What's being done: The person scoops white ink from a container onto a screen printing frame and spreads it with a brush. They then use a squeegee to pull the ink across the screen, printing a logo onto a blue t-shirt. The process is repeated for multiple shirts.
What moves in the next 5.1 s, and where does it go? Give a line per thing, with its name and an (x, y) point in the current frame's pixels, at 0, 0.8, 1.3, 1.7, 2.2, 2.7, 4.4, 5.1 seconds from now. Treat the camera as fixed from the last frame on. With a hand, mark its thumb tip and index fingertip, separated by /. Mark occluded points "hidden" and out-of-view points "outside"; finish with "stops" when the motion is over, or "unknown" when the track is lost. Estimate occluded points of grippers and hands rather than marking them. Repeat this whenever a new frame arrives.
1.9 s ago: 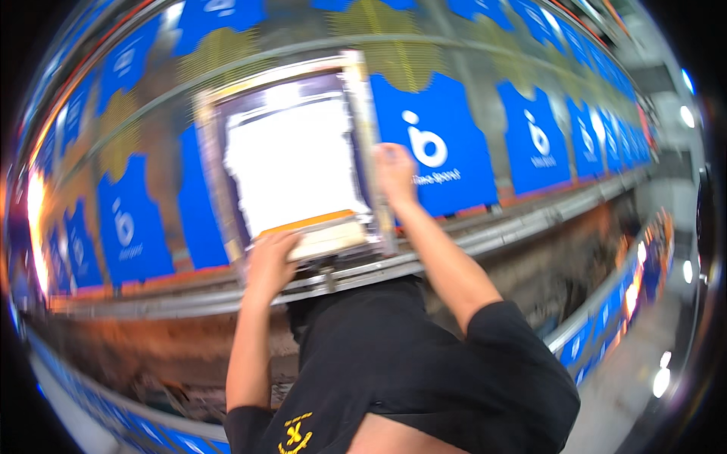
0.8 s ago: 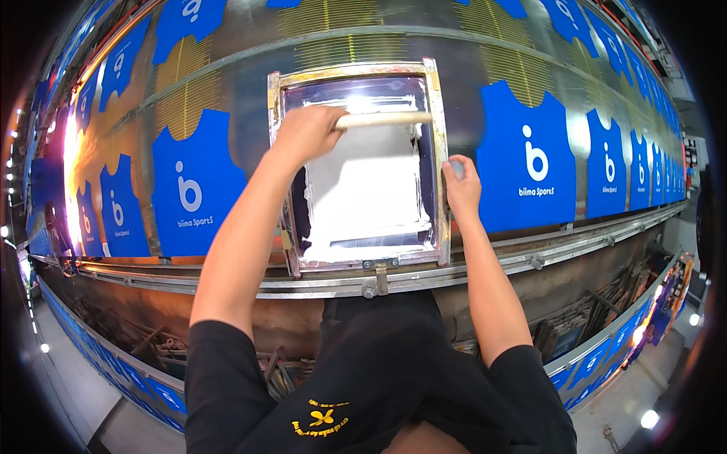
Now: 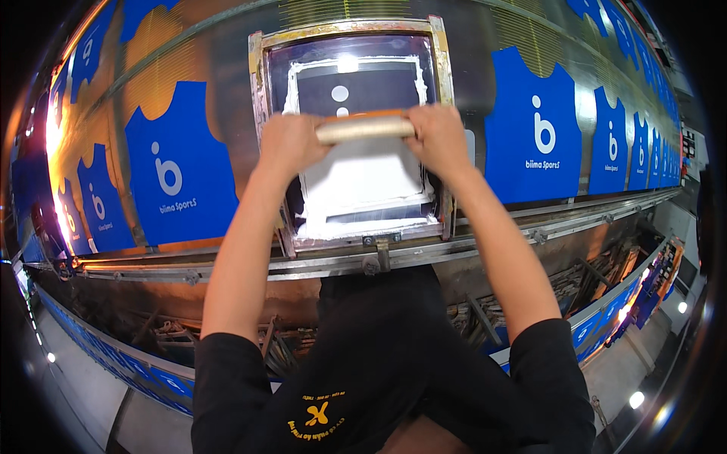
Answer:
metal screen printing frame: (356, 136) (356, 136) (356, 136) (356, 136) (356, 136) (356, 136) (353, 135) (401, 131)
wooden squeegee: (363, 129) (362, 132) (368, 139) (370, 154) (369, 141) (385, 194) (376, 245) (222, 234)
left hand: (336, 143)/(322, 130) (332, 149)/(320, 142) (335, 151)/(330, 130) (338, 169)/(327, 157) (340, 151)/(331, 143) (375, 210)/(350, 198) (344, 264)/(353, 244) (182, 279)/(221, 241)
right hand: (406, 137)/(405, 122) (411, 141)/(412, 127) (415, 147)/(414, 134) (415, 160)/(418, 146) (409, 147)/(414, 132) (397, 206)/(422, 191) (473, 115)/(470, 121) (607, 273)/(591, 255)

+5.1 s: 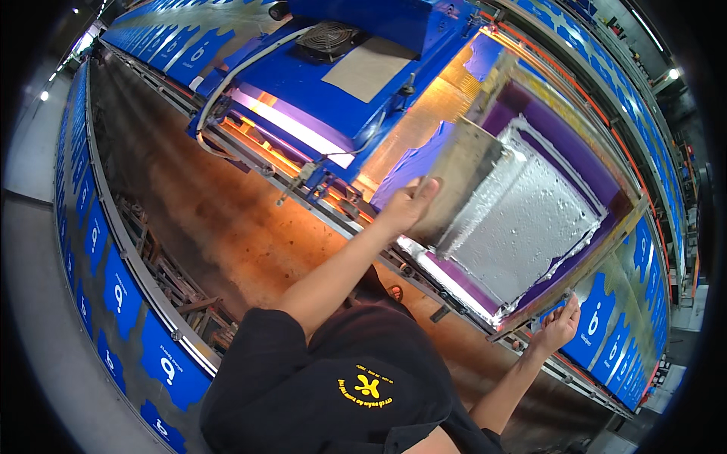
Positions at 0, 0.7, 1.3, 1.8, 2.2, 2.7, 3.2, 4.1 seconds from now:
metal screen printing frame: (534, 204) (417, 151) (517, 288) (519, 294) (521, 292) (510, 287) (488, 264) (469, 259)
wooden squeegee: (463, 187) (318, 125) (484, 246) (494, 254) (499, 260) (489, 259) (431, 219) (434, 222)
left hand: (430, 181)/(432, 191) (282, 121)/(316, 139) (473, 222)/(471, 243) (485, 236)/(484, 261) (489, 241)/(486, 260) (477, 246)/(470, 253) (418, 214)/(422, 215) (431, 244)/(418, 225)
right hand: (574, 298)/(567, 293) (523, 264)/(519, 255) (550, 379)/(548, 375) (554, 378)/(553, 377) (558, 378)/(558, 377) (554, 359)/(555, 355) (542, 319)/(545, 314) (508, 295)/(515, 293)

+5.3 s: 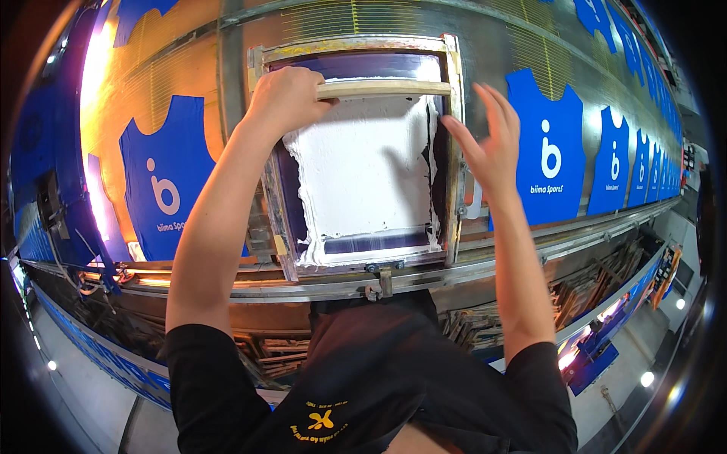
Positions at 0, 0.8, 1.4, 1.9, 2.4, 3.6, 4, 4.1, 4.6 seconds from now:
wooden squeegee: (375, 90) (378, 239) (376, 122) (379, 222) (373, 81) (380, 207) (374, 87) (376, 87) (375, 234)
left hand: (333, 104)/(313, 94) (336, 247)/(341, 226) (343, 142)/(326, 133) (336, 231)/(342, 209) (342, 103)/(323, 95) (362, 228)/(336, 198) (358, 100)/(337, 86) (354, 99)/(344, 85) (344, 246)/(359, 230)
right hand: (447, 125)/(469, 97) (427, 240)/(418, 227) (425, 133)/(432, 128) (429, 221)/(422, 211) (413, 93)/(425, 85) (423, 192)/(431, 184) (483, 151)/(483, 151) (473, 153)/(472, 153) (482, 142)/(480, 137)

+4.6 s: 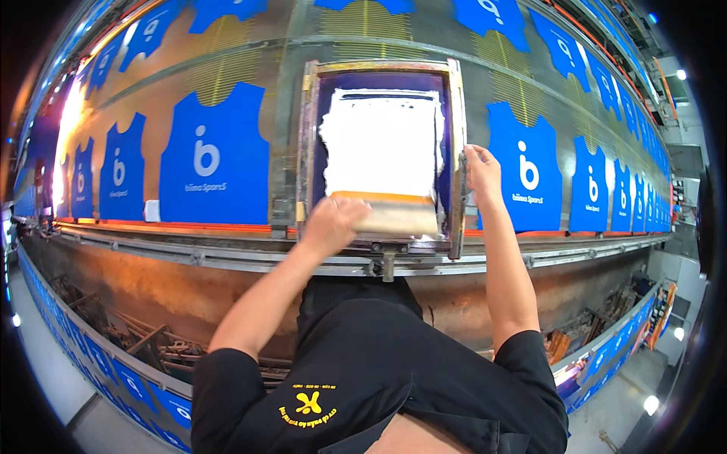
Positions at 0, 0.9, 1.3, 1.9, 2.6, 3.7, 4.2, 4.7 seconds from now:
metal screen printing frame: (381, 159) (218, 160) (224, 162) (214, 162) stops
wooden squeegee: (381, 215) (208, 225) (212, 128) (219, 108) (206, 240) (206, 216) (220, 120) (208, 213)
left hand: (352, 225)/(368, 208) (189, 235)/(197, 218) (192, 139)/(201, 132) (204, 121)/(196, 118) (187, 248)/(188, 227) (187, 221)/(189, 206) (203, 132)/(201, 126) (194, 222)/(189, 209)
right hand: (466, 148)/(466, 148) (282, 151)/(288, 152) (284, 156)/(290, 157) (234, 113)/(244, 106) (233, 252)/(225, 236) (235, 218)/(227, 207) (242, 125)/(243, 115) (231, 218)/(231, 210)

